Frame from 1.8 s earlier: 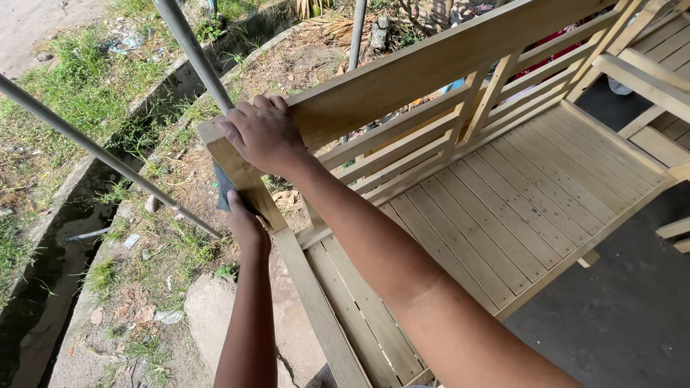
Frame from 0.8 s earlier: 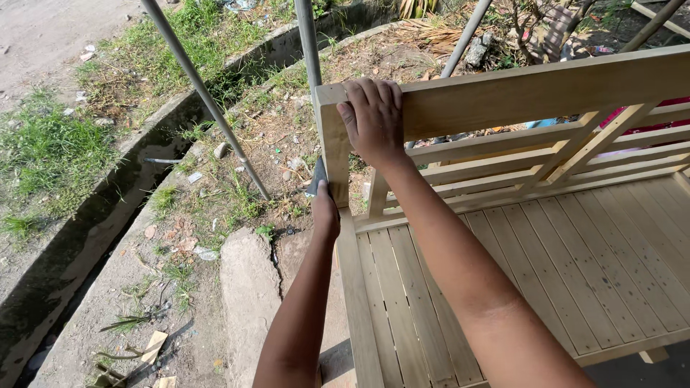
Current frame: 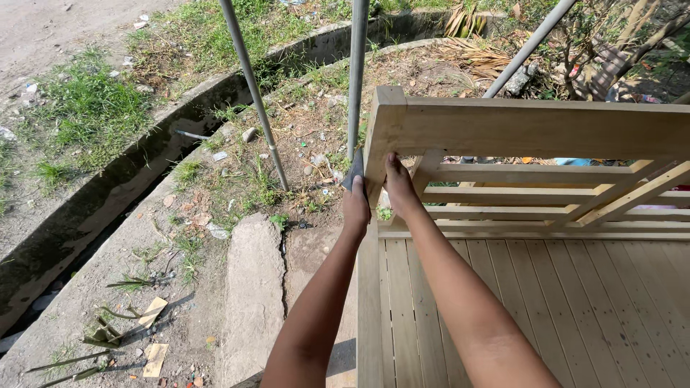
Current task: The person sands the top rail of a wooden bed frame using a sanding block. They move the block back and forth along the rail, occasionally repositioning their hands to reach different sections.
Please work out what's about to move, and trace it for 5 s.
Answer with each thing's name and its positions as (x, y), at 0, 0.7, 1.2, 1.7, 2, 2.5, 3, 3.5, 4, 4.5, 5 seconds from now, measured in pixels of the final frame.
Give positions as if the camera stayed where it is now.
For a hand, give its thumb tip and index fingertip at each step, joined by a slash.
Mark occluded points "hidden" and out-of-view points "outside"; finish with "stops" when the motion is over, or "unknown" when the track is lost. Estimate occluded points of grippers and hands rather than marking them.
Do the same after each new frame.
folded sheet of sandpaper: (354, 170) (368, 92) (359, 102) (365, 138) (367, 148) (423, 99) (405, 104) (408, 147) (414, 149) (436, 124) (408, 100)
left hand: (360, 164)/(375, 176) (365, 120)/(382, 127) (372, 126)/(380, 123) (374, 151)/(375, 147) (380, 147)/(377, 151) (450, 122)/(431, 100) (433, 122)/(416, 107) (429, 146)/(414, 127) (432, 143)/(411, 127) (450, 121)/(431, 104) (437, 98)/(417, 88)
right hand: (391, 153)/(385, 150) (391, 152)/(388, 167) (389, 163)/(379, 159) (403, 154)/(392, 156) (481, 110)/(482, 101) (472, 99)/(476, 95) (468, 93)/(472, 88) (464, 94)/(469, 89) (461, 94)/(467, 87) (456, 88)/(460, 81) (460, 88)/(459, 74)

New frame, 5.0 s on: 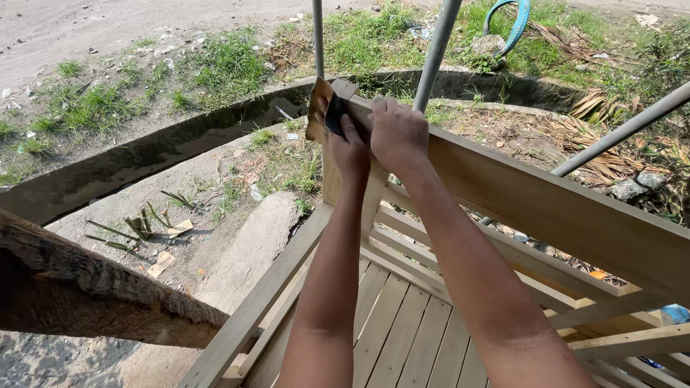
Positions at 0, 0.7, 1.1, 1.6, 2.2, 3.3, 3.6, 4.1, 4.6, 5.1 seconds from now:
folded sheet of sandpaper: (326, 111) (350, 121) (341, 109) (320, 103) (337, 112) (329, 150) (341, 106) (328, 135) (321, 179) (321, 176)
left hand: (350, 119)/(346, 107) (359, 121)/(354, 105) (360, 120)/(351, 101) (344, 123)/(341, 114) (354, 119)/(336, 104) (344, 141)/(346, 128) (357, 138)/(352, 121) (339, 141)/(344, 132) (332, 163)/(351, 169) (331, 169)/(348, 175)
right hand: (371, 116)/(378, 105) (384, 136)/(374, 98) (387, 142)/(376, 100) (391, 144)/(377, 98) (389, 143)/(376, 99) (387, 134)/(368, 97) stops

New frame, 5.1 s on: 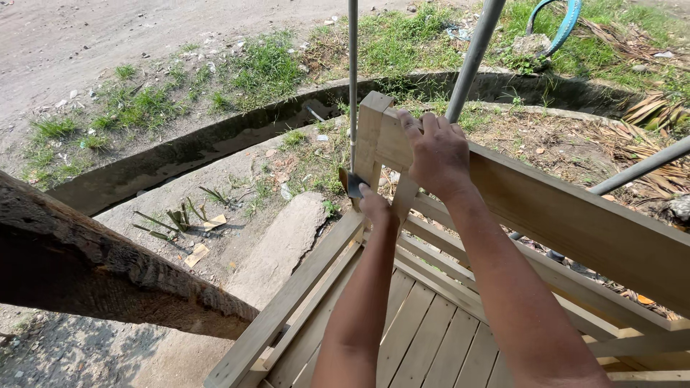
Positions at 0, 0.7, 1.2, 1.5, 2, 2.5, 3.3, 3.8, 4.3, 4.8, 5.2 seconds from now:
folded sheet of sandpaper: (351, 184) (353, 175) (368, 222) (347, 231) (335, 191) (350, 194) (348, 179) (346, 186) (349, 172) (350, 158) (350, 176)
left hand: (362, 177)/(379, 184) (361, 164)/(373, 164) (362, 210)/(367, 219) (346, 224)/(341, 222) (355, 192)/(351, 193) (374, 185)/(364, 188) (363, 179)/(365, 181) (355, 176)/(362, 175) (352, 176)/(360, 179) (352, 165)/(360, 173) (352, 171)/(359, 170)
right hand: (422, 151)/(402, 113) (420, 152)/(401, 111) (426, 148)/(403, 112) (416, 155)/(404, 112) (409, 161)/(408, 111) (403, 160)/(408, 109) (404, 216)/(426, 191) (402, 206)/(423, 191) (402, 213)/(424, 195) (405, 216)/(424, 196) (407, 216)/(423, 195)

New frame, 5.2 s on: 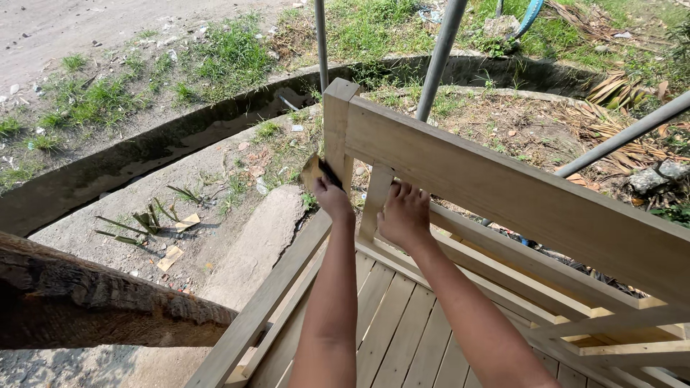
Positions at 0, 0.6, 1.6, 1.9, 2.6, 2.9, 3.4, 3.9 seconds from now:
folded sheet of sandpaper: (319, 172) (323, 132) (322, 143) (321, 159) (324, 151) (326, 139) (320, 148) (313, 108)
left hand: (322, 167)/(328, 166) (333, 151)/(337, 152) (335, 143)/(341, 150) (335, 147)/(342, 146) (340, 139)/(346, 136) (344, 140)/(349, 140) (332, 143)/(339, 144) (332, 134)/(335, 132)
right hand: (381, 212)/(396, 190) (386, 215)/(397, 190) (389, 213)/(397, 193) (381, 216)/(396, 195) (391, 158)/(410, 112) (392, 158)/(408, 113) (393, 161)/(409, 114) (389, 166)/(407, 114)

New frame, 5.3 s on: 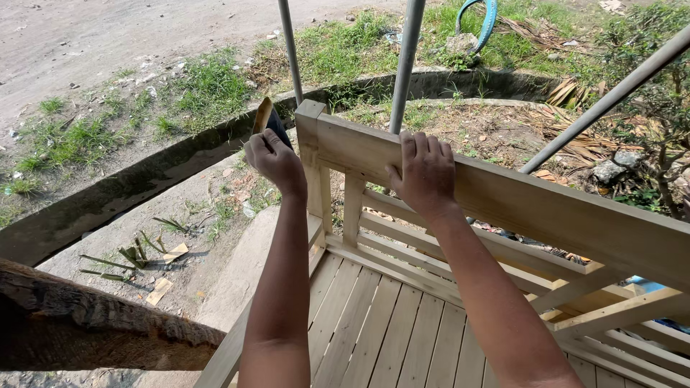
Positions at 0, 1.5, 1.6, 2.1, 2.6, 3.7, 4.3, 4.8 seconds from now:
folded sheet of sandpaper: (270, 121) (291, 114) (292, 110) (293, 107) (303, 112) (352, 129) (398, 142) (463, 160)
left hand: (271, 126)/(277, 139) (323, 106)/(315, 95) (323, 111)/(315, 105) (322, 110)/(317, 105) (333, 113)/(330, 104) (394, 125)/(380, 133) (433, 141)/(412, 145) (500, 165)/(476, 177)
right hand: (388, 168)/(402, 134) (373, 164)/(393, 135) (365, 164)/(385, 139) (359, 159)/(378, 134) (373, 169)/(388, 136) (529, 218)/(576, 192) stops

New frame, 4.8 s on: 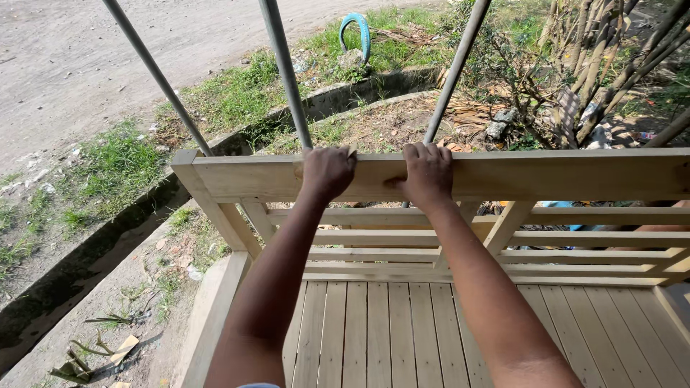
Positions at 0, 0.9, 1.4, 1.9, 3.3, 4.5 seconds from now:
folded sheet of sandpaper: (326, 157) (462, 157) (452, 160) (421, 161) (256, 160) (373, 167)
left hand: (351, 152)/(342, 167) (493, 158)/(498, 140) (485, 156)/(485, 146) (460, 152)/(453, 143) (290, 156)/(285, 156) (383, 192)/(363, 154)
right hand: (383, 186)/(406, 153) (501, 182)/(533, 146) (523, 178)/(558, 143) (519, 178)/(551, 144) (447, 182)/(470, 144) (447, 183)/(467, 148)

